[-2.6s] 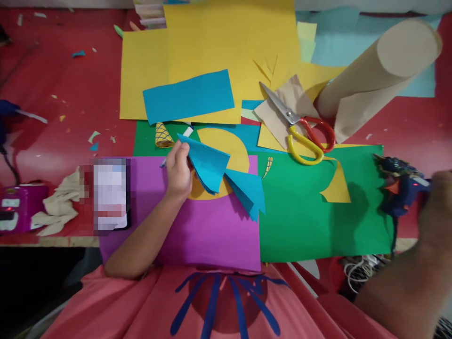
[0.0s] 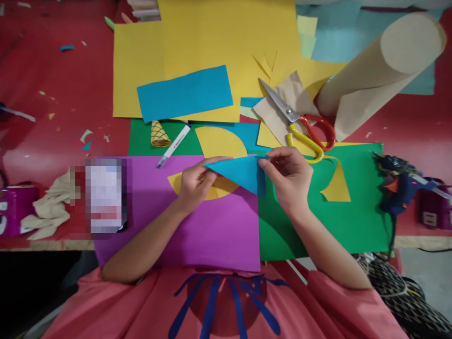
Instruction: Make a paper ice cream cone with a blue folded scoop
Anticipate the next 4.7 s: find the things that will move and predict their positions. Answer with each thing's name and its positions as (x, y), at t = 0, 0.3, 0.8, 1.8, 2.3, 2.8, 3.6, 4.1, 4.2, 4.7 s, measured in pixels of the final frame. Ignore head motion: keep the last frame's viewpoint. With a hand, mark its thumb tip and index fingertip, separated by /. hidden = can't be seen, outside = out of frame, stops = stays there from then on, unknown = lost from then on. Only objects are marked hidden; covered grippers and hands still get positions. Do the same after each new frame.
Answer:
blue folded paper: (244, 172) (243, 171) (243, 171) (240, 171) (242, 177) (241, 178) (241, 181) (242, 188) stops
left hand: (217, 168)/(227, 159) (218, 166)/(227, 155) (218, 165)/(229, 156) (219, 166)/(224, 160) (221, 170)/(217, 152) (218, 167)/(220, 163) (218, 168)/(220, 163) (222, 171)/(218, 155) (225, 173)/(222, 158) (222, 168)/(224, 165)
right hand: (260, 158)/(267, 158) (260, 160)/(268, 158) (259, 160)/(266, 160) (256, 160)/(259, 153) (256, 162)/(257, 163) (254, 164)/(258, 167) (250, 168)/(253, 171) (245, 175)/(246, 174) stops

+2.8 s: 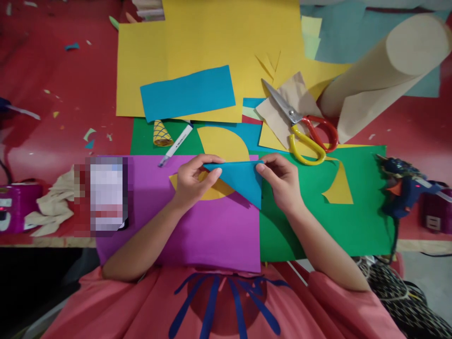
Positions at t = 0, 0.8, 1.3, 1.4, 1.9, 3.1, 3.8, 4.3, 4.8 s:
blue folded paper: (243, 179) (242, 182) (244, 189) (245, 189) (246, 186) (241, 194) (248, 188) (258, 190) (242, 189)
left hand: (220, 167)/(221, 163) (219, 168)/(222, 163) (224, 171)/(220, 156) (226, 173)/(224, 159) (224, 169)/(226, 166) (234, 177)/(234, 180) (213, 162)/(215, 165) (213, 170)/(215, 172) (233, 170)/(231, 158)
right hand: (256, 164)/(260, 167) (252, 169)/(254, 172) (246, 176)/(247, 175) (245, 176)/(245, 176) (246, 174)/(247, 175) (238, 178)/(238, 181) (251, 173)/(253, 179) (256, 171)/(259, 176) (244, 170)/(247, 176)

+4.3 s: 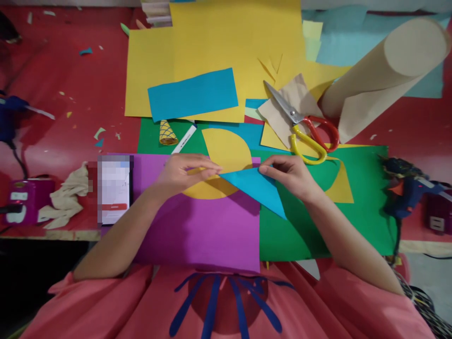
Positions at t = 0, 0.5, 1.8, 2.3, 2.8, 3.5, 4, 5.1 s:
blue folded paper: (259, 186) (244, 186) (233, 176) (238, 176) (236, 172) (230, 164) stops
white marker pen: (184, 140) (184, 140) (184, 140) (184, 140) (184, 140) (186, 144) (240, 178) (239, 175)
left hand: (216, 167)/(218, 169) (235, 167)/(233, 156) (228, 184)/(230, 157) (238, 183)/(244, 161) (242, 197)/(248, 167) (180, 151)/(181, 148) (231, 179)/(233, 179) (237, 184)/(236, 180)
right hand: (258, 168)/(260, 174) (245, 168)/(249, 174) (245, 180)/(256, 189) (250, 177)/(247, 173) (252, 178)/(243, 178) (244, 196)/(235, 187) (242, 196)/(237, 195) (244, 176)/(242, 181)

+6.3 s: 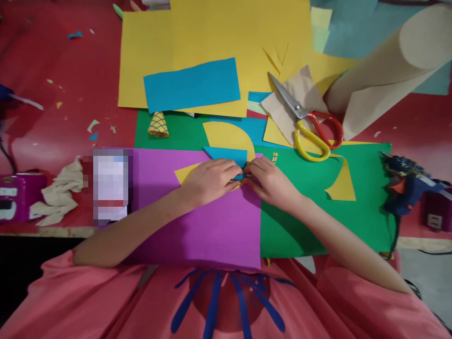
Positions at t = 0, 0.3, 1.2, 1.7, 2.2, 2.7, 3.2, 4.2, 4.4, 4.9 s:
white marker pen: (241, 173) (251, 174) (246, 169) hidden hidden hidden hidden hidden hidden hidden
left hand: (238, 178)/(237, 175) (239, 177)/(236, 177) (237, 172)/(237, 169) (237, 167)/(237, 164) (238, 164)/(236, 161) (233, 163)/(232, 161) (234, 158)/(233, 155) (231, 163)/(231, 162) (233, 164)/(230, 162) (235, 159)/(234, 156)
right hand: (247, 177)/(243, 178) (247, 176)/(245, 174) (245, 171)/(245, 173) (251, 168)/(245, 169) (245, 164)/(247, 166) (247, 164)/(244, 161) (246, 159)/(243, 157) (249, 164)/(243, 159) (249, 163)/(242, 157) (246, 158)/(240, 153)

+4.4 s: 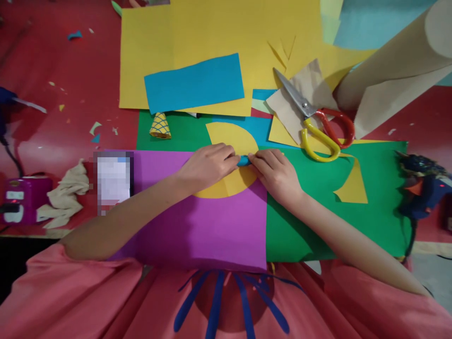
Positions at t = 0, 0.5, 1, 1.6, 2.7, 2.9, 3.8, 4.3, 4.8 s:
blue folded paper: (243, 160) (242, 157) (236, 156) (239, 154) (228, 153) (229, 155) (235, 158) (246, 161) (245, 163)
white marker pen: hidden hidden hidden hidden (278, 147) (283, 134) stops
left hand: (236, 165)/(234, 163) (239, 161)/(237, 157) (238, 157)/(233, 154) (236, 163)/(230, 152) (224, 150)/(217, 160) (223, 151)/(218, 162) (240, 159)/(240, 137) (246, 166)/(249, 138) (250, 177)/(248, 143)
right hand: (253, 165)/(246, 158) (251, 160)/(244, 154) (247, 158)/(241, 152) (236, 164)/(246, 157) (293, 144)/(287, 145) (297, 140)/(295, 132) (245, 182)/(254, 179) (244, 198)/(263, 190) (247, 170)/(251, 166)

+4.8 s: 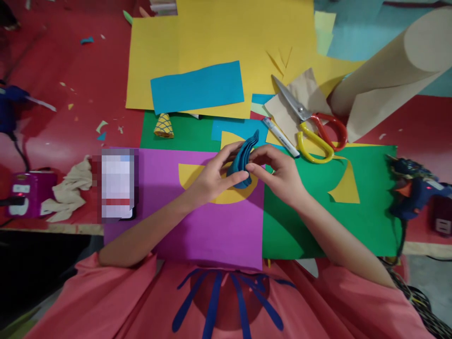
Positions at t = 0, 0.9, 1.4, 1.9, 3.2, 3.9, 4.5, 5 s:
left hand: (248, 175)/(246, 143) (238, 174)/(244, 143) (221, 155)/(235, 147) (241, 169)/(247, 147) (239, 177)/(242, 148) (234, 177)/(244, 149) (234, 168)/(238, 164) (215, 154)/(229, 145)
right hand: (245, 167)/(249, 164) (250, 159)/(255, 151) (260, 154)/(260, 150) (255, 152)/(254, 146) (246, 169)/(248, 150) (256, 166)/(249, 159) (251, 167)/(240, 164) (259, 160)/(248, 156)

